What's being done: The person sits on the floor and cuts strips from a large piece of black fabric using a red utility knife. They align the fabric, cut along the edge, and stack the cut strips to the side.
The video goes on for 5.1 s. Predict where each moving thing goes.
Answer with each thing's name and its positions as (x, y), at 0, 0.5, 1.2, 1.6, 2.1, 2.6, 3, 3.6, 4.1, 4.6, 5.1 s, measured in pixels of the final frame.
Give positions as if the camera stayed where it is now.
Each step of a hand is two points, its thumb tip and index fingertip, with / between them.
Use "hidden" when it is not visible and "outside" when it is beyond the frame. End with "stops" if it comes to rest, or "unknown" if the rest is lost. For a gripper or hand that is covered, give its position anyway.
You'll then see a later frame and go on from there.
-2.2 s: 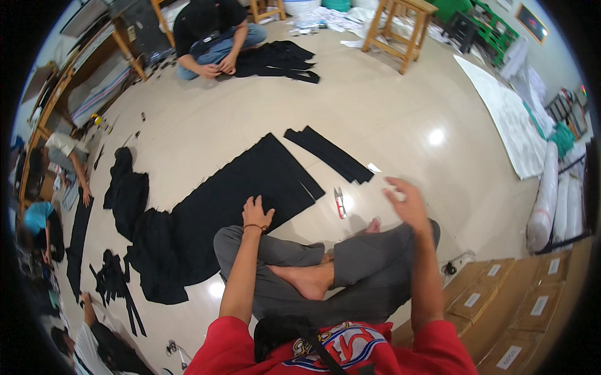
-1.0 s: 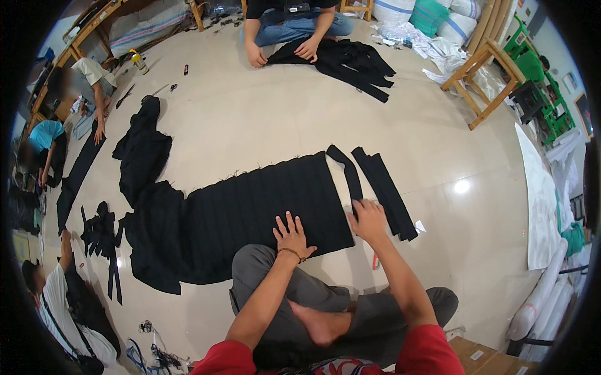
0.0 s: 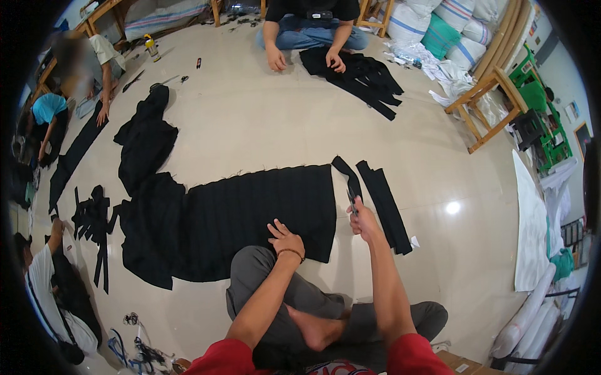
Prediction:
red-handled thread snips: (353, 202) (339, 175) (335, 172) (346, 194) (451, 278) (442, 309) (398, 337) (450, 292) (412, 257) (375, 259) (368, 256)
left hand: (294, 240)/(281, 227) (297, 244)/(283, 229) (297, 242)/(283, 228) (300, 246)/(286, 228) (313, 251)/(311, 243) (314, 274)/(308, 271) (309, 280)/(302, 276) (319, 332)/(309, 315) outside outside outside
right hand: (357, 198)/(350, 212) (342, 167)/(338, 179) (339, 166)/(339, 178) (351, 191)/(345, 204) (449, 277)/(443, 280) (437, 292)/(431, 283) (384, 306)/(376, 309) (441, 274)/(426, 280) (400, 251)/(392, 261) (367, 259)/(366, 262) (360, 255)/(364, 257)

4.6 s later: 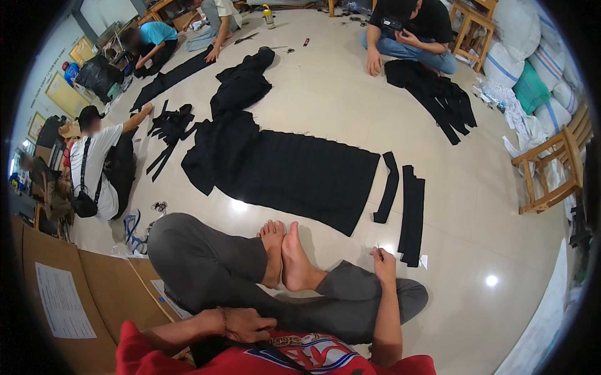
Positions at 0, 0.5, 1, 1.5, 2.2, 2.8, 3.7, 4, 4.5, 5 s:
left hand: (271, 336)/(267, 332) (190, 307)/(191, 312) (314, 214)/(316, 220) (335, 237)/(335, 244) (340, 227)/(339, 236) (339, 224)/(339, 232) (337, 242)/(344, 234) (340, 240)/(345, 236) (340, 246)/(338, 246) (336, 258)/(332, 257)
right hand: (374, 251)/(373, 255) (371, 245)/(374, 251) (380, 234)/(382, 244) (376, 237)/(383, 240) (353, 238)/(358, 238) (353, 231)/(360, 231) (358, 239)/(363, 239) (355, 239)/(356, 238) (353, 235)/(351, 242) (357, 233)/(354, 240)

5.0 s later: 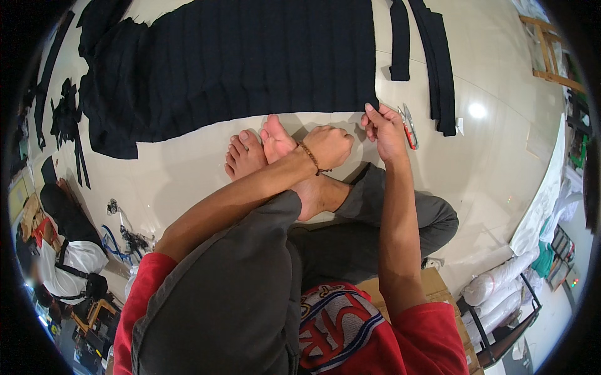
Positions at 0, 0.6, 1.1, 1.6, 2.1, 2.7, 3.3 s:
left hand: (346, 147)/(340, 147) (356, 125)/(357, 115) (355, 116)/(353, 111) (355, 115)/(354, 110) (351, 116)/(350, 112) (357, 143)/(355, 138) (355, 115)/(348, 110)

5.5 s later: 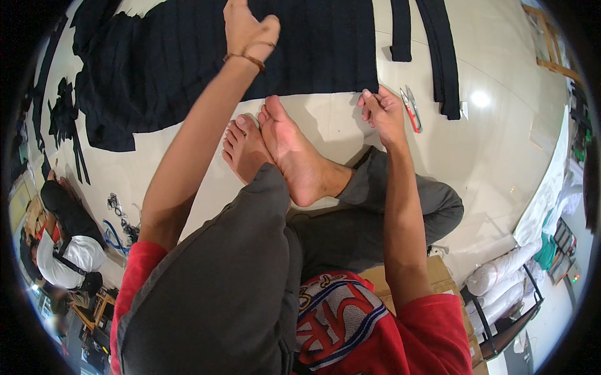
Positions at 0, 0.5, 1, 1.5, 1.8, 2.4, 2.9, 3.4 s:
left hand: (268, 6)/outside (350, 91)/(354, 77) (345, 75)/(351, 69) (344, 76)/(348, 73) (342, 76)/(343, 74) (347, 79)/(352, 75) stops
right hand: (364, 91)/(364, 99) (369, 84)/(367, 93) (366, 78)/(360, 80) (364, 77)/(359, 81) (364, 78)/(359, 75) (365, 75)/(364, 82) (363, 75)/(360, 81) (360, 78)/(359, 84)

